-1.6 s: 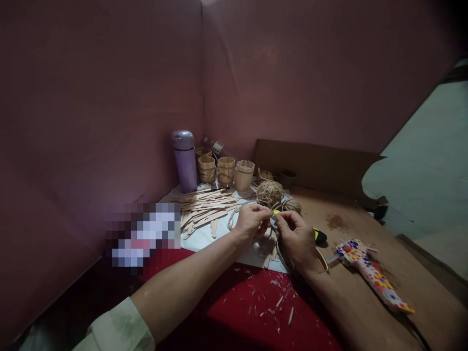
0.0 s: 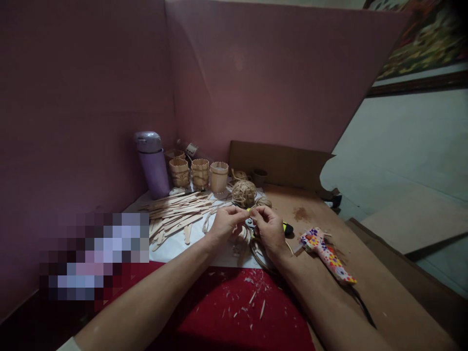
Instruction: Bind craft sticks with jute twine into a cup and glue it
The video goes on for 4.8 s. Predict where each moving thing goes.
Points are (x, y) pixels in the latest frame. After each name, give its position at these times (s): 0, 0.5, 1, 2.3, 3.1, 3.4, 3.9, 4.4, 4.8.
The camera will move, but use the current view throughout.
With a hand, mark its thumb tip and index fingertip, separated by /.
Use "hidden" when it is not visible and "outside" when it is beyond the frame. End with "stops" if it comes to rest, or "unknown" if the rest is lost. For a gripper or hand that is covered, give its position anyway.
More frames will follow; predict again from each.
left hand: (252, 212)/(247, 219) (245, 213)/(238, 219) (246, 215)/(238, 222) (255, 212)/(250, 219) (259, 215)/(247, 223) (254, 215)/(244, 223) (250, 211)/(242, 218) (247, 211)/(236, 219) (248, 208)/(240, 216)

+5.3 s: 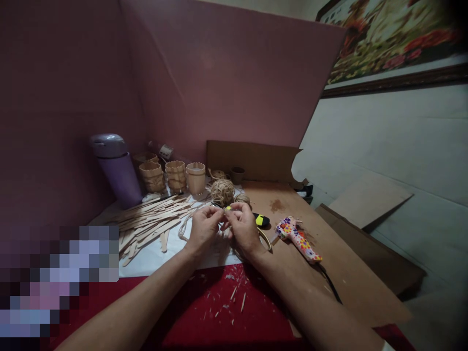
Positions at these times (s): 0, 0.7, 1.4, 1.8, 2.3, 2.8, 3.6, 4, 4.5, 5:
right hand: (225, 209)/(229, 207) (230, 208)/(228, 212) (228, 211)/(227, 216) (224, 214)/(226, 218) (225, 212)/(228, 218) (228, 209)/(229, 217) (227, 214)/(226, 218) (227, 216)/(227, 218) (232, 214)/(227, 218) (230, 211)/(230, 215)

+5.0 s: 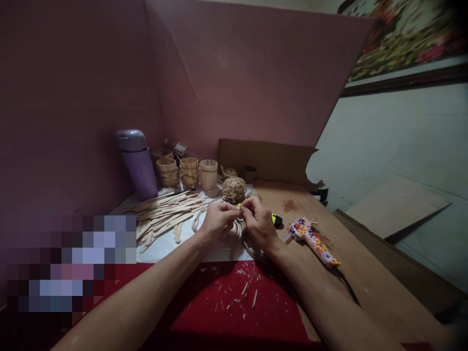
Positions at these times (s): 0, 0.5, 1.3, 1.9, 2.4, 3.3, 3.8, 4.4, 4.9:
left hand: (244, 212)/(239, 215) (248, 211)/(241, 216) (245, 210)/(237, 215) (245, 208)/(238, 216) (244, 209)/(237, 216) (243, 207)/(237, 213) (242, 206)/(235, 216) (240, 209)/(235, 214) (237, 204)/(231, 209)

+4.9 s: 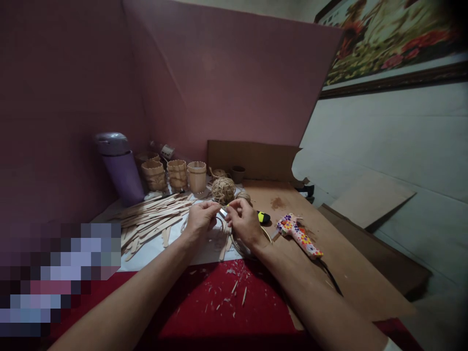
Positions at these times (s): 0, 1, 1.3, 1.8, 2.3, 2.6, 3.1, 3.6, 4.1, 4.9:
left hand: (225, 205)/(219, 210) (236, 211)/(230, 213) (235, 210)/(230, 214) (235, 208)/(226, 214) (232, 207)/(226, 211) (229, 206)/(223, 214) (228, 204)/(220, 212) (228, 206)/(223, 213) stops

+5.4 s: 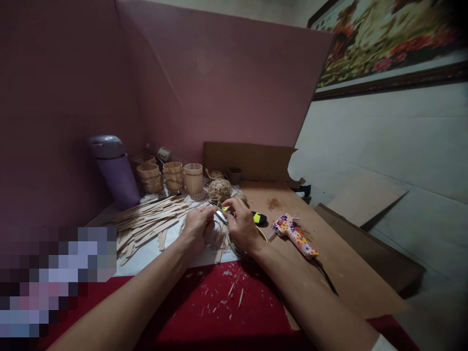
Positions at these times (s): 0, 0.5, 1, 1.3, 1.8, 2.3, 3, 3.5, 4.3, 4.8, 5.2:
left hand: (221, 209)/(212, 217) (225, 208)/(216, 217) (227, 212)/(226, 215) (230, 211)/(227, 214) (226, 206)/(219, 215) (227, 207)/(223, 215) (231, 208)/(224, 215) (230, 209)/(222, 215) (226, 208)/(217, 216) (223, 209)/(211, 217) (227, 209)/(222, 215)
right hand: (228, 212)/(223, 210) (227, 212)/(223, 214) (225, 210)/(228, 214) (224, 211)/(231, 214) (226, 202)/(226, 205) (224, 207)/(225, 210) (228, 208)/(227, 212) (229, 210)/(226, 213) (229, 210)/(225, 213) (228, 212)/(222, 210) (231, 214)/(223, 213)

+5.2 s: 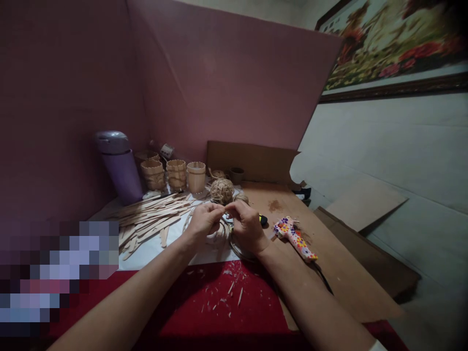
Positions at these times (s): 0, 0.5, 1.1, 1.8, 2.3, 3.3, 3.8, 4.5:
length of jute twine: (224, 209) (229, 212) (226, 212) (232, 195) (226, 197) (224, 200) (237, 200) (238, 203)
left hand: (231, 209)/(224, 215) (227, 213)/(229, 215) (225, 211)/(226, 213) (207, 196)/(200, 205) (203, 195)/(197, 207) (193, 200)/(194, 206) (219, 209)/(217, 217) (191, 166)/(193, 167)
right hand: (234, 214)/(225, 213) (229, 207)/(230, 214) (230, 207)/(228, 213) (270, 191)/(267, 195) (265, 187)/(262, 194) (264, 187)/(262, 194) (270, 181)/(267, 192) (262, 189)/(261, 196)

